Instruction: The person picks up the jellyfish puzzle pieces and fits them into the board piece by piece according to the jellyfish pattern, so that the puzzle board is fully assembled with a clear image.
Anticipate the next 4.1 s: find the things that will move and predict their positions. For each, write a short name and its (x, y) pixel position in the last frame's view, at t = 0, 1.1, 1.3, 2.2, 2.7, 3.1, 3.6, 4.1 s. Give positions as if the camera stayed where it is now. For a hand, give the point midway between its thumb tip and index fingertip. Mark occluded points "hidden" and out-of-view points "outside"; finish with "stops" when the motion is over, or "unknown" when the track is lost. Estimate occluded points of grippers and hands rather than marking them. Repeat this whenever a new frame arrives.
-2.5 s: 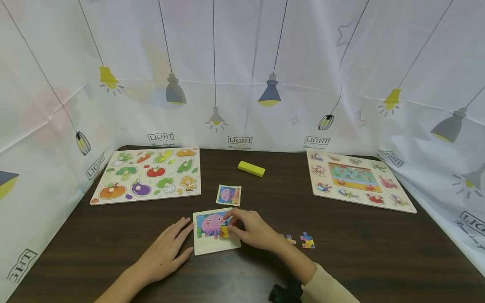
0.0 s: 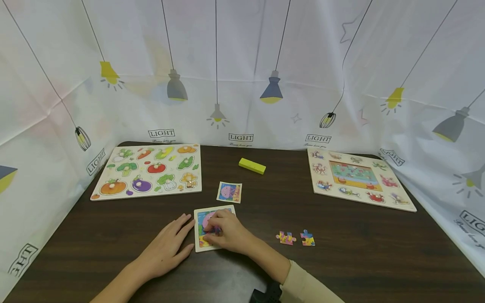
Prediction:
right hand: (215, 234) (214, 236) (213, 237) (214, 235) (215, 237) (219, 240) (236, 245) (259, 238)

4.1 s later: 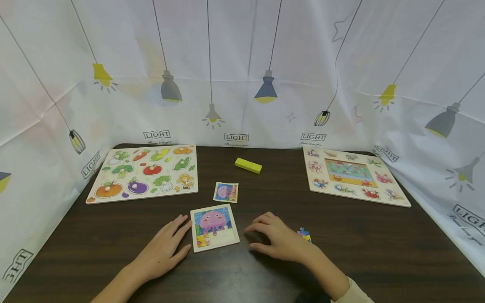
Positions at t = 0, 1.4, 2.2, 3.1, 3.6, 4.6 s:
pink and yellow jigsaw piece: hidden (283, 237) (280, 239) (259, 236) (240, 233) (214, 235)
right hand: (256, 236) (285, 236) (283, 237) (265, 231) (247, 228) (223, 229)

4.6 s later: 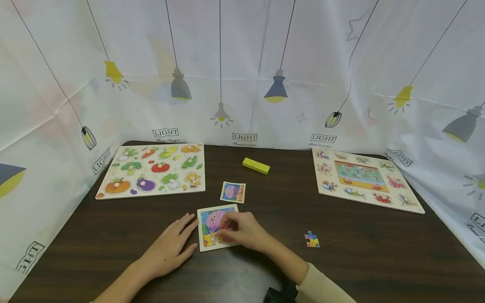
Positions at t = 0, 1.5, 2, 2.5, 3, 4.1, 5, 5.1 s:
right hand: (229, 230) (226, 234) (227, 236) (229, 241) (242, 236) (293, 223) (312, 235) (312, 236)

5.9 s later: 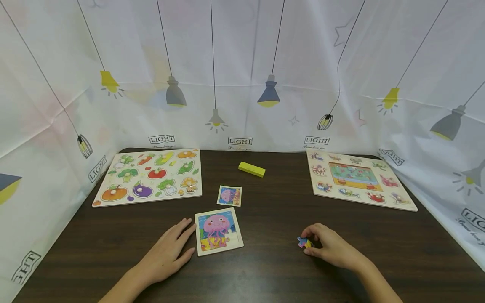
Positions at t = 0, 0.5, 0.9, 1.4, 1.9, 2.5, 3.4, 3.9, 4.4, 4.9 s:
blue and yellow corner jigsaw piece: (305, 243) (305, 243) (300, 244) (286, 241) (268, 236) (245, 235) (230, 236) stops
right hand: (308, 241) (308, 242) (305, 240) (292, 234) (275, 229) (252, 227) (238, 229) (236, 231) (237, 231) (256, 225)

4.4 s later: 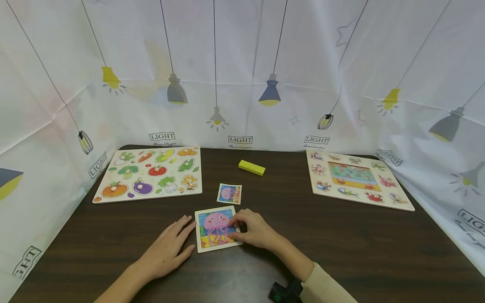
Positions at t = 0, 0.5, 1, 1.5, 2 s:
left hand: (206, 231) (194, 226) (150, 206) (141, 199) (146, 198)
right hand: (237, 229) (256, 223) (318, 198) (351, 197) (356, 201)

